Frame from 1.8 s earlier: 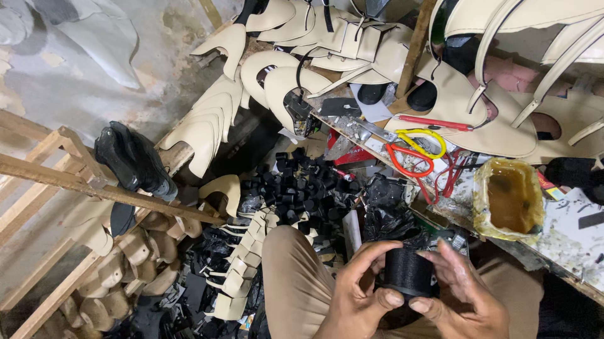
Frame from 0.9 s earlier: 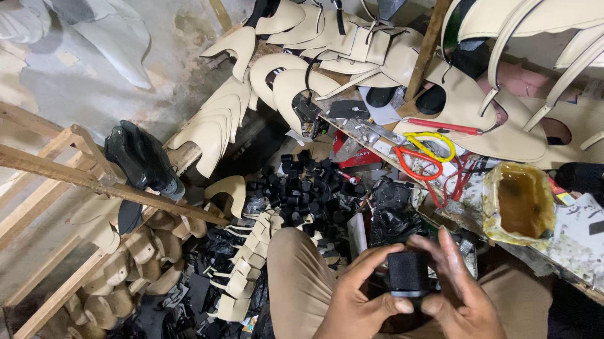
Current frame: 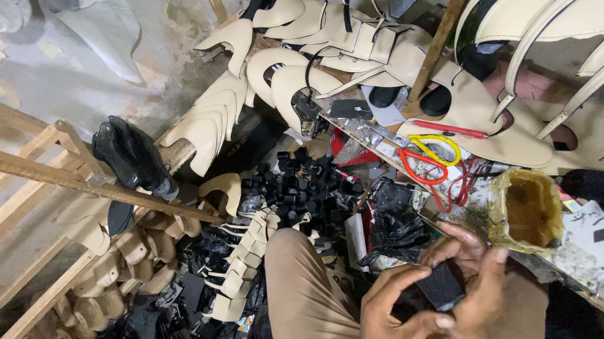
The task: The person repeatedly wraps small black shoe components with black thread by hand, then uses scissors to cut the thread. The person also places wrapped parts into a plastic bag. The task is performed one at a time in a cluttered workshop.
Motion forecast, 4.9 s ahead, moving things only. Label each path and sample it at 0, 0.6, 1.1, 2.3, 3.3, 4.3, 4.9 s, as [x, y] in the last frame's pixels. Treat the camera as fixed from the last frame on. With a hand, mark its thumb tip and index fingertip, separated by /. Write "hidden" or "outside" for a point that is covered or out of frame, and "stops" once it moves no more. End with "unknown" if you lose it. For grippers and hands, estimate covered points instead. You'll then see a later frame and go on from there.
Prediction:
black block heel: hidden hidden outside [411, 256] [409, 265] [378, 239] [372, 229]
left hand: [450, 321]/[425, 269] [311, 188]/[311, 192] [438, 244]/[435, 231] [402, 263]/[403, 233] [404, 278]/[402, 245] [376, 230]/[375, 219] [376, 219]/[371, 206]
right hand: [509, 251]/[442, 233] [448, 260]/[453, 234] outside [512, 258]/[503, 249] [457, 288]/[432, 265] [403, 259]/[427, 217] [438, 265]/[429, 220]

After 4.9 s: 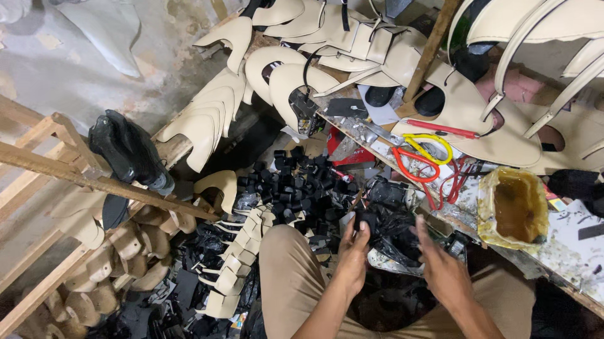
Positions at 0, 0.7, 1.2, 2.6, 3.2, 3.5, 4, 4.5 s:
black block heel: [365, 223] [392, 252] [390, 255] [311, 246] [340, 217] [349, 213] [328, 214] [325, 218]
scissors with red and yellow handles: [410, 152] [410, 152] [410, 152] [396, 147] [395, 243] [420, 243] [401, 278] [399, 284]
left hand: [369, 213]/[365, 201] [380, 252]/[396, 237] [378, 254]/[396, 243] [300, 239]/[315, 243] [330, 211]/[346, 215] [348, 214]/[351, 210] [326, 221]/[324, 208] [325, 225]/[321, 212]
right hand: [429, 260]/[421, 216] [428, 251]/[416, 231] [411, 273]/[409, 241] [409, 159]/[394, 124] [377, 270]/[419, 192] [395, 270]/[434, 207] [391, 310]/[418, 238] [392, 310]/[406, 239]

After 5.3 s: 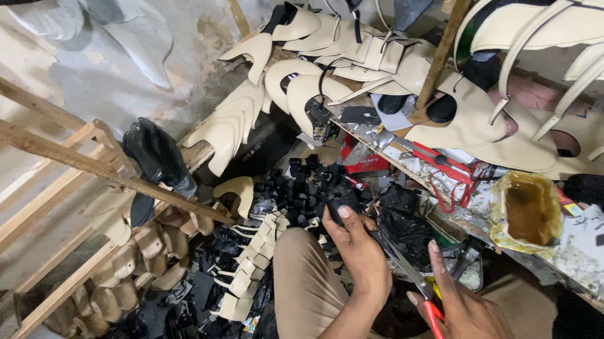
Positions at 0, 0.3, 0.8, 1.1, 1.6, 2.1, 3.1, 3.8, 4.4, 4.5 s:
black block heel: [343, 206] [350, 207] [358, 212] [360, 210] [387, 218] [410, 231] [410, 239] [417, 252] stops
scissors with red and yellow handles: [424, 287] [430, 291] [429, 288] [424, 292] outside outside stops
left hand: [343, 210]/[342, 199] [351, 210]/[350, 201] [356, 214]/[364, 213] [360, 213]/[361, 208] [386, 212]/[390, 215] [415, 223]/[410, 223] [410, 248]/[404, 226] [414, 265]/[412, 235] [413, 265]/[409, 226] [409, 262]/[401, 215]
right hand: [415, 299]/[438, 243] [434, 304]/[443, 255] [426, 302]/[448, 247] [425, 305]/[435, 251] outside [460, 297]/[477, 260] [445, 263]/[469, 217] [435, 275]/[463, 224] [428, 265]/[457, 212] [425, 273]/[457, 218]

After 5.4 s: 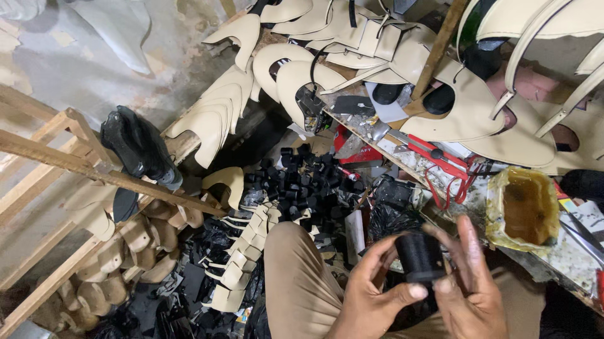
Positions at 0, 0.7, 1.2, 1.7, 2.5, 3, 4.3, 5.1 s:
black block heel: [420, 257] [381, 243] [377, 242] hidden hidden hidden hidden hidden
black block heel: hidden hidden hidden hidden outside [422, 246] [382, 235] [379, 223]
left hand: [423, 287]/[402, 235] [377, 255]/[373, 233] [376, 244]/[367, 225] [377, 193]/[357, 175] [421, 231]/[420, 221] [416, 245]/[412, 227] [368, 237]/[369, 220] [372, 212]/[370, 207]
right hand: [439, 278]/[464, 220] [395, 252]/[409, 216] [394, 222]/[401, 197] [459, 251]/[492, 228] outside [513, 236]/[543, 212] [425, 284]/[413, 247] [428, 255]/[411, 211]

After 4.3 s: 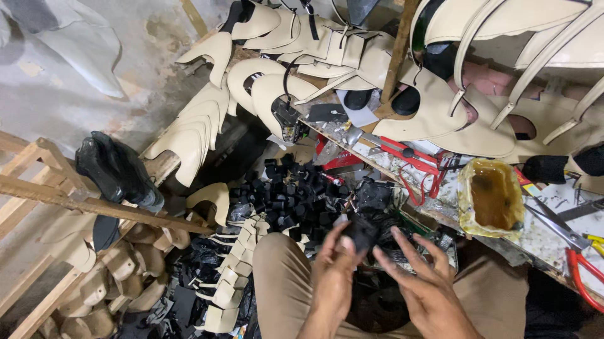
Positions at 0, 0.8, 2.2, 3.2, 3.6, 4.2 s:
black block heel: [360, 235] [358, 224] [352, 234] [381, 248] [382, 247] [386, 248]
left hand: [346, 239]/[348, 222] [349, 214]/[349, 209] [338, 229]/[351, 220] [371, 258]/[372, 227] [366, 259]/[367, 223] [387, 269]/[371, 230]
right hand: [405, 278]/[388, 244] [410, 251]/[389, 210] [391, 270]/[433, 211] [393, 269]/[426, 214] [395, 256]/[418, 208] [393, 266]/[415, 219]

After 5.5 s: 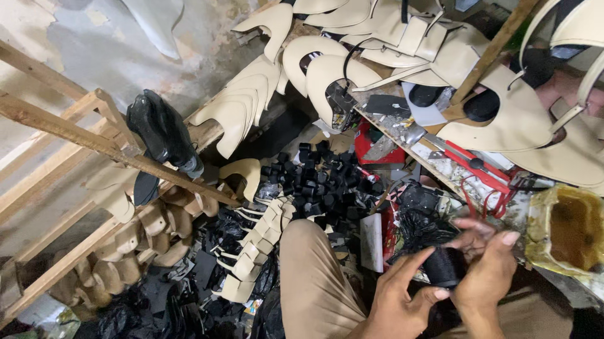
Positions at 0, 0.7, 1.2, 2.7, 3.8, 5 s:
black plastic bag: [423, 229] [423, 229] [448, 244] [449, 251] [428, 253] [430, 256]
left hand: [448, 288]/[430, 248] [405, 206]/[393, 194] [436, 222]/[425, 209] [387, 215]/[420, 202] [427, 252]/[412, 243] [407, 246]/[404, 238]
right hand: [516, 234]/[461, 221] [475, 268]/[502, 225] [428, 265]/[461, 218] [453, 269]/[473, 241] [439, 280]/[468, 239] [434, 282]/[462, 245]

